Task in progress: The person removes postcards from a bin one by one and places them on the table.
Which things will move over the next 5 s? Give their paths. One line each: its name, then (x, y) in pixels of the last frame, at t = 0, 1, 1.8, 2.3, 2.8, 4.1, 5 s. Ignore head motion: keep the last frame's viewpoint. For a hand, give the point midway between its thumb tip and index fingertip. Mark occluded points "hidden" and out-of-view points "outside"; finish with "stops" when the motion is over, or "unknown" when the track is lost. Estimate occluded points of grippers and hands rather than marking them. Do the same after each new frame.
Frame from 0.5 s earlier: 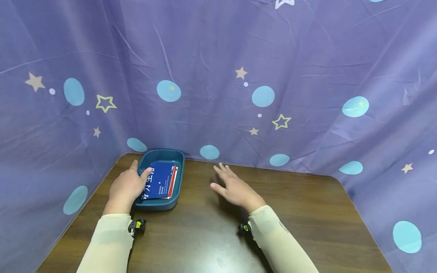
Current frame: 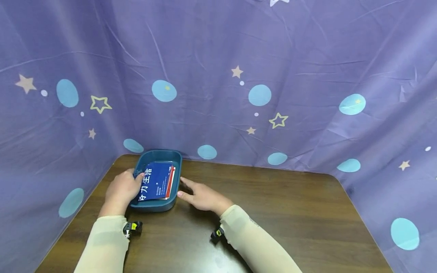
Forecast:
teal plastic bin: (156, 180) (200, 185) (219, 189) stops
blue postcard reading 努力生活: (154, 181) (154, 181) (154, 181) (154, 181) (215, 191) (221, 181) (255, 181)
left hand: (132, 172) (176, 176) (193, 185) (194, 188) stops
right hand: (175, 184) (217, 185) (236, 191) (224, 181) (211, 184) (220, 172) (254, 175)

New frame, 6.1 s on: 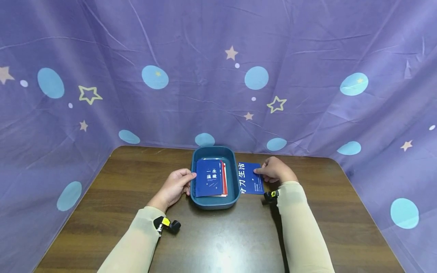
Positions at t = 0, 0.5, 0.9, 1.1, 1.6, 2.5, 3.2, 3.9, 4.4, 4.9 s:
blue postcard reading 一生温暖: (209, 178) (209, 178) (209, 178) (209, 178) (209, 179) (210, 178) (213, 171) (229, 157) (255, 162) (254, 176)
right hand: (254, 172) (239, 159) (212, 156) (206, 159) (207, 168) (210, 169) (213, 163) (233, 153) (257, 159) (256, 173)

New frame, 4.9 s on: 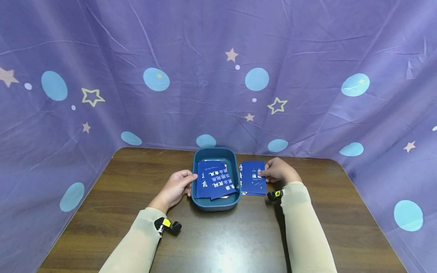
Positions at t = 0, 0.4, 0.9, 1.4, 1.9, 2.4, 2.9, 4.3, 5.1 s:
blue postcard with three text lines: (220, 182) (220, 182) (220, 182) (220, 182) (220, 182) (218, 181) (216, 179) (243, 168) (258, 178)
right hand: (257, 175) (256, 175) (256, 174) (247, 162) (217, 158) (208, 168) (208, 169) (241, 156) (259, 168)

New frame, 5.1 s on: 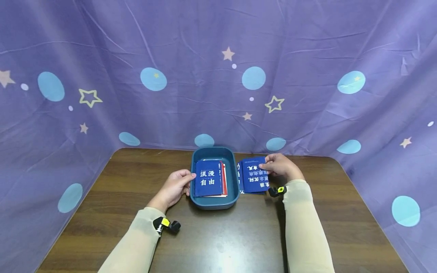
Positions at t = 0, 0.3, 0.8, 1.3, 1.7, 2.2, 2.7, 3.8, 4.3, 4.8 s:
blue postcard with three text lines: (255, 175) (254, 177) (253, 176) (247, 180) stops
blue postcard reading 浪漫自由: (208, 178) (208, 178) (208, 178) (208, 178) (208, 178) (208, 178) (208, 178) (209, 176) (212, 168) (234, 162)
right hand: (257, 166) (258, 171) (257, 170) (258, 162) (250, 156) (230, 155) (205, 159) (208, 167) (213, 159) (238, 154)

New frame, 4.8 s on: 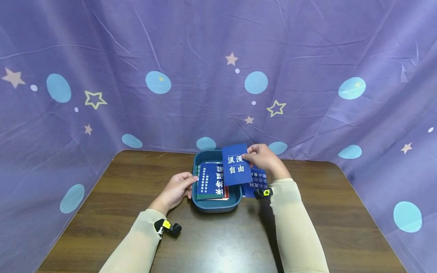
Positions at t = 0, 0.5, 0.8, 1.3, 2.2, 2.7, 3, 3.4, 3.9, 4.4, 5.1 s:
blue postcard reading 浪漫自由: (236, 165) (253, 164) (257, 172) (254, 181) (255, 181) (259, 179) stops
right hand: (239, 157) (256, 160) (259, 166) (257, 176) (257, 175) (253, 166) (241, 163) (228, 161) (211, 165) (209, 171) (212, 162)

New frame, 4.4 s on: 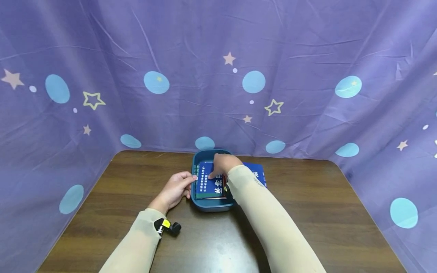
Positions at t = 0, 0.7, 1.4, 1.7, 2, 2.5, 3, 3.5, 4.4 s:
blue postcard reading 保持温柔: (211, 178) (213, 172) (242, 163) (249, 164) (256, 169) (254, 179) stops
right hand: (208, 170) (211, 161) (241, 156) (250, 159) (257, 165) (257, 176) (258, 178) (256, 166) (219, 160)

